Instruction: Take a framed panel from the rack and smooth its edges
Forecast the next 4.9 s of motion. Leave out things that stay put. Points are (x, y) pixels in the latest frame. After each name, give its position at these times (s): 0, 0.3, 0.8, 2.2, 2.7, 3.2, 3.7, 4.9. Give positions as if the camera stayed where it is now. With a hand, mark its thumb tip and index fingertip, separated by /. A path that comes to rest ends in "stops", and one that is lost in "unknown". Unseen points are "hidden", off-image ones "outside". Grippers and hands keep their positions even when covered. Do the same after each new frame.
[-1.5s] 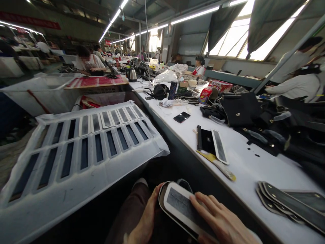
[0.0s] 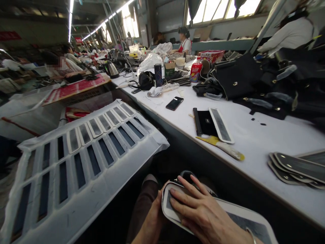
white-framed grey panel: (218, 218) (219, 216) (221, 217) (221, 219) (222, 218) (219, 212) (220, 214) (214, 214)
black handbag with cream lining: (208, 220) (210, 217) (213, 216) (214, 214) (215, 212) (215, 203) (213, 210) (213, 205)
right hand: (183, 219)/(168, 207) (183, 215)/(168, 208) (185, 216)/(168, 206) (193, 220)/(173, 192) (196, 223)/(172, 193) (198, 220)/(170, 191) (192, 221)/(172, 193) (246, 204)/(231, 209)

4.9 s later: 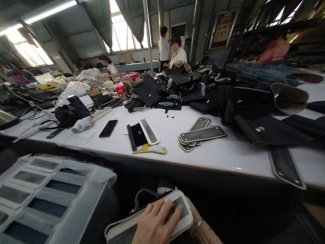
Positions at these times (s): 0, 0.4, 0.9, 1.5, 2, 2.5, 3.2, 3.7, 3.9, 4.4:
white-framed grey panel: (150, 225) (151, 223) (152, 223) (150, 228) (146, 234) (145, 234) (147, 234) (146, 231) (147, 232) (154, 226)
black handbag with cream lining: (148, 217) (150, 215) (151, 214) (151, 218) (146, 223) (146, 224) (147, 220) (147, 224) (149, 227) (159, 229)
left hand: (178, 222)/(182, 207) (180, 220)/(182, 207) (181, 219)/(182, 206) (182, 220)/(182, 206) (175, 227)/(177, 209) (177, 222)/(176, 211) (180, 222)/(174, 214) (177, 214)/(181, 208) (178, 198)/(183, 197) (176, 194)/(185, 198)
right hand: (174, 188)/(167, 202) (175, 186)/(169, 200) (177, 188)/(172, 200) (181, 191)/(180, 200) (175, 199)/(169, 200) (166, 187)/(168, 196) (143, 194)/(146, 197) (183, 198)/(183, 198) (185, 213)/(184, 204) (185, 208)/(183, 204)

